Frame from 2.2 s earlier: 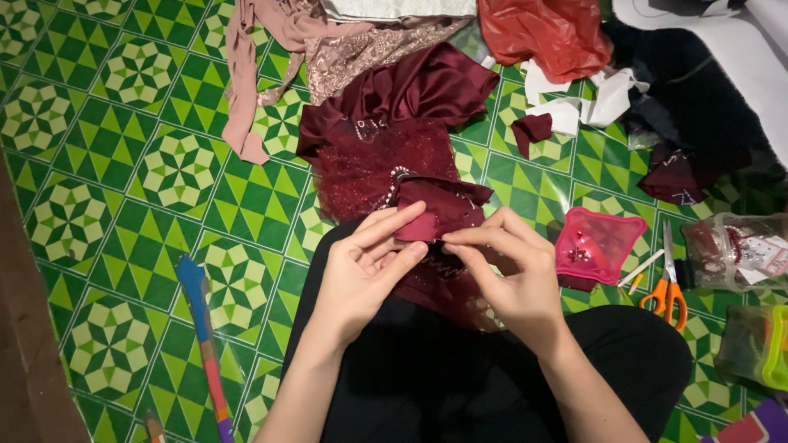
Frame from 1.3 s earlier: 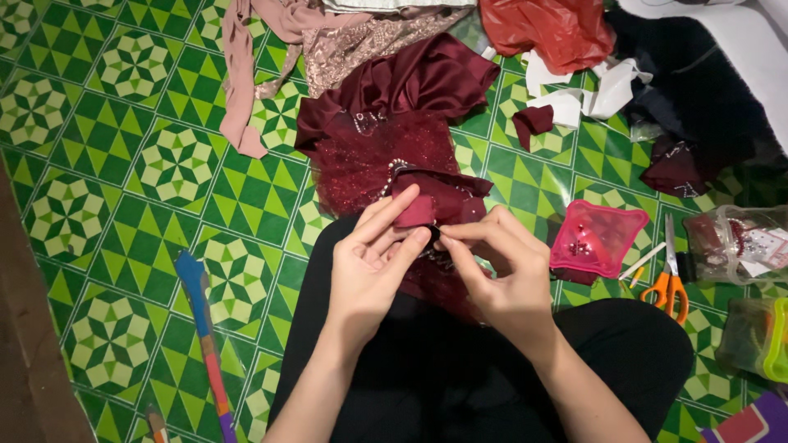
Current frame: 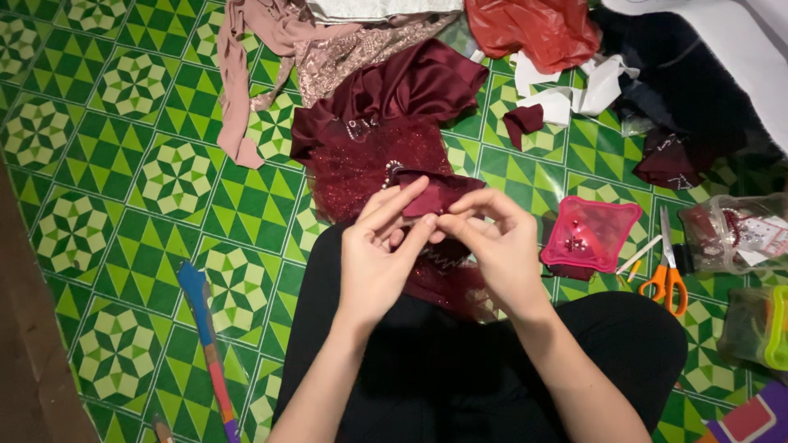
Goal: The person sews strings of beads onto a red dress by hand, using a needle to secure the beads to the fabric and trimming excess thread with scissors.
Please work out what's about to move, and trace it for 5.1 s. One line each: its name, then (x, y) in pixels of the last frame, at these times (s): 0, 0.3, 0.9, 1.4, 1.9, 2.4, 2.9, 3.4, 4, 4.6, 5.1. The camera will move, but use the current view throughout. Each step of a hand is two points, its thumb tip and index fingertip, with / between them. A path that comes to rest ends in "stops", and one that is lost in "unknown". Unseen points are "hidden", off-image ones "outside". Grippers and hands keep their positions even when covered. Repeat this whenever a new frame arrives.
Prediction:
sewing needle: (437, 219) hidden hidden hidden hidden hidden hidden (431, 214) (421, 227) (416, 233) hidden
left hand: (434, 223)/(426, 181) (427, 211)/(419, 170) (447, 227)/(448, 185) (421, 196)/(408, 151) (441, 220)/(442, 176) (422, 198)/(411, 155) (428, 209)/(418, 162) (427, 208)/(415, 162) (417, 198)/(411, 164) (415, 201)/(406, 164) (420, 212)/(408, 163)
right hand: (446, 220)/(450, 208) (447, 233)/(466, 195) (506, 187)/(508, 170) (468, 196)/(473, 183) (471, 222)/(469, 216) (630, 237)/(625, 242) (437, 231)/(443, 202) (439, 223)/(440, 216) (429, 232)/(430, 227) (423, 238)/(425, 231) (479, 222)/(475, 186)

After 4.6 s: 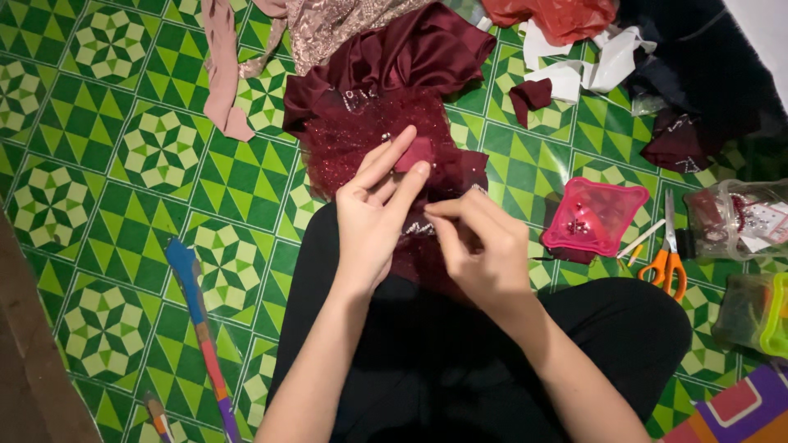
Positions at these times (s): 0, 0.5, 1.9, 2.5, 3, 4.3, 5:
sewing needle: (425, 209) hidden (439, 185) (445, 190) (437, 190) (453, 198) (446, 201)
left hand: (424, 174)/(414, 132) (429, 187)/(416, 132) (430, 191)/(416, 135) (441, 202)/(433, 148) (432, 197)/(423, 143) (451, 215)/(455, 156) (429, 199)/(417, 141)
right hand: (433, 215)/(435, 207) (495, 198)/(492, 158) (447, 194)/(443, 181) (452, 197)/(449, 188) (453, 199)/(472, 147) (462, 199)/(471, 188) (520, 197)/(527, 158)

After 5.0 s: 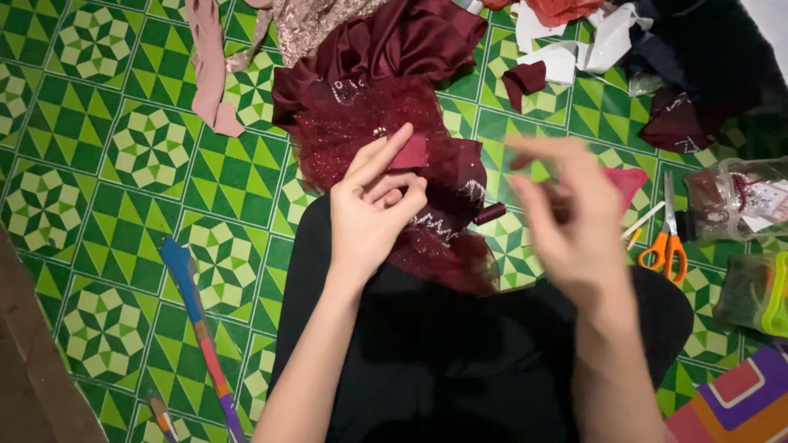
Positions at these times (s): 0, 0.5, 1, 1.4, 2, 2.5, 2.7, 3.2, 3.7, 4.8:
dark red beaded dress: (379, 130) (379, 132) (379, 133) (379, 133) (385, 136) (406, 145) (413, 141) (420, 146) (413, 139) (392, 135)
orange-handled scissors: (669, 233) (669, 233) (669, 233) (669, 233) (669, 233) (669, 233) (669, 233) (669, 233) (681, 247) (557, 258)
sewing needle: (439, 192) (434, 194) (428, 218) (444, 205) (497, 151) (534, 134) (550, 115) hidden hidden hidden
left hand: (422, 190)/(408, 132) (426, 189)/(412, 134) (409, 170)/(403, 132) (412, 173)/(403, 136) (430, 170)/(429, 145) (491, 208)/(511, 178) (490, 203)/(511, 179) (487, 197)/(504, 177) (487, 199)/(504, 176) (456, 221)/(480, 194)
right hand: (514, 186)/(520, 145) (446, 199)/(445, 191) (444, 223)/(439, 214) (460, 210)/(453, 204) (506, 160)/(502, 154) (544, 142)/(543, 135) (556, 141)/(554, 127) (669, 185)/(662, 186) (667, 247)/(698, 248) (583, 299)/(587, 286)

